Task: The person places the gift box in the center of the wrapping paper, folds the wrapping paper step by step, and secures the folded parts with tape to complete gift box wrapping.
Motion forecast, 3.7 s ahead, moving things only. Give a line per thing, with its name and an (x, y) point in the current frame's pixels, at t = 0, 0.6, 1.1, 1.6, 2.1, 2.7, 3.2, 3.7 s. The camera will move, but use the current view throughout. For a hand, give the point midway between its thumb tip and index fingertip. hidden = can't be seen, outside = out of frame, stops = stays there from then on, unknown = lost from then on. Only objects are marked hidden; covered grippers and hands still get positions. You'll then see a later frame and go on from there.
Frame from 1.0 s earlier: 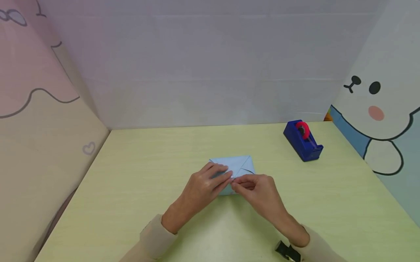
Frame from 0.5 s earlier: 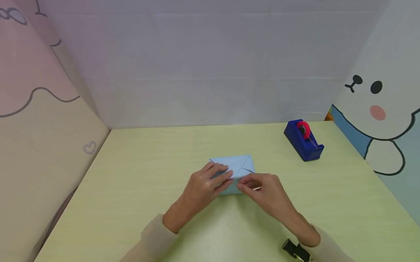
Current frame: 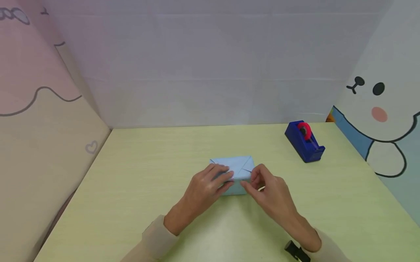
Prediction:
left hand: (231, 179) (225, 178) (216, 176) (214, 175) (213, 176) (216, 171) stops
right hand: (245, 183) (246, 175) (249, 174) (249, 172) (247, 174) (249, 168) (247, 166) (247, 165)

